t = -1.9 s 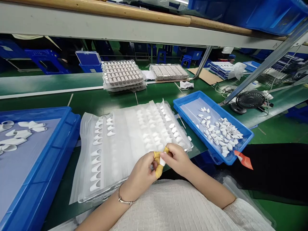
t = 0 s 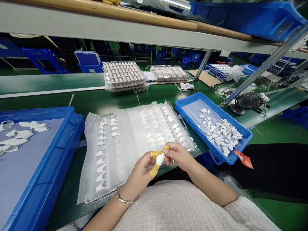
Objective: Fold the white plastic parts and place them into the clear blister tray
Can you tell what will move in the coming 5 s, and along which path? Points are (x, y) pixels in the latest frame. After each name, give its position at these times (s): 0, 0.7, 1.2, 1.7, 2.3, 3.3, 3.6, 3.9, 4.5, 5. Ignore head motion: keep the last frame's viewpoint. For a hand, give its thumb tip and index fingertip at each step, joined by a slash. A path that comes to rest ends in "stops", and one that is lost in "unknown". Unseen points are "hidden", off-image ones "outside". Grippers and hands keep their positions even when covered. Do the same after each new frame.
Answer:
white plastic part: (160, 159) (113, 139) stops
white plastic part: hidden hidden hidden hidden (199, 157) (186, 154) (185, 149) (181, 145) (181, 158) (178, 154)
left hand: (159, 163)/(161, 155) (100, 175)/(96, 163) (112, 167)/(109, 157) (172, 147)/(165, 140) (198, 161)/(193, 162) (185, 157)/(185, 154) (184, 155)/(184, 146) (183, 151)/(182, 145) (177, 162)/(180, 158) (176, 160)/(176, 149)
right hand: (162, 152)/(165, 156) (116, 137)/(119, 141) (161, 122)/(162, 126) (191, 141)/(191, 137) (202, 148)/(198, 151) (192, 139)/(192, 150) (190, 146)/(190, 152) (187, 146)/(186, 149) (188, 140)/(189, 150) (182, 148)/(183, 156)

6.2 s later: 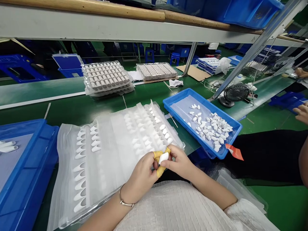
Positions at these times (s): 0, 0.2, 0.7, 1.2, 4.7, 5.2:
white plastic part: (164, 158) (163, 159) (160, 160) (85, 166) hidden hidden
left hand: (162, 164)/(162, 159) (161, 164)/(161, 160) (157, 165)/(156, 167) (130, 188)/(132, 180) unknown
right hand: (161, 162)/(168, 159) (165, 149)/(167, 159) (162, 153)/(164, 160) (102, 161)/(106, 164) (205, 136)/(204, 135) (218, 126)/(218, 125)

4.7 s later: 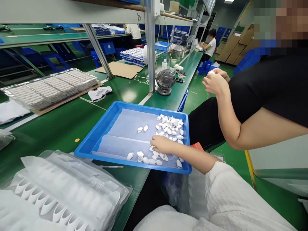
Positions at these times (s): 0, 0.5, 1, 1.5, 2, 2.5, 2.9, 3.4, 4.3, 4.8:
white plastic part: hidden hidden hidden outside outside outside outside (115, 135) (111, 119) (111, 119)
white plastic part: (140, 129) (140, 129) (140, 129) (140, 129) (140, 129) (140, 129) (140, 129) (138, 140) (130, 175) (135, 201)
right hand: (154, 148)/(153, 146) (162, 127)/(163, 124) (158, 133)/(157, 129) (142, 217)/(144, 199) (136, 219)/(140, 216) outside/(139, 217) (141, 223)/(142, 214) (118, 128)/(118, 132) (125, 178)/(130, 183) (128, 224)/(133, 211)

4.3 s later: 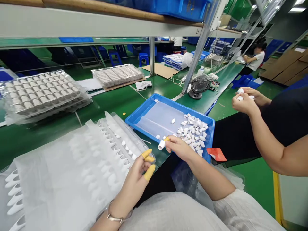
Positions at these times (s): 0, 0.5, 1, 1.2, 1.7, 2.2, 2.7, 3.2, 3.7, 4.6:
white plastic part: (162, 145) (163, 162) (165, 167) (163, 166) (162, 168) (162, 168) (162, 168) (160, 167) (160, 167) (159, 164)
left hand: (153, 165)/(150, 152) (164, 170)/(165, 162) (159, 175)/(163, 170) (157, 175)/(162, 166) (158, 174)/(159, 173) (157, 174)/(158, 175) (156, 174)/(156, 178) (155, 174)/(155, 179) (156, 173)/(156, 175) (155, 173)/(157, 165)
right hand: (165, 141)/(165, 147) (166, 166)/(167, 163) (169, 149)/(172, 160) (166, 157)/(168, 163) (162, 161)/(166, 167) (164, 165)/(166, 163) (163, 168)/(165, 165) (163, 167)/(166, 164) (160, 164)/(166, 164) (165, 152)/(164, 160)

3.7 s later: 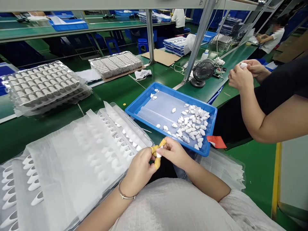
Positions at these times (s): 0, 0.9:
left hand: (155, 158)/(155, 160) (153, 158)/(155, 151)
right hand: (158, 150)/(164, 150) (162, 139)/(163, 146)

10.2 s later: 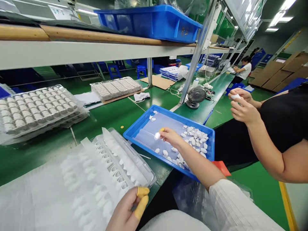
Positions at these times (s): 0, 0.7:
white plastic part: (157, 135) (173, 184)
right hand: (159, 132)/(160, 134) (176, 184)/(174, 176)

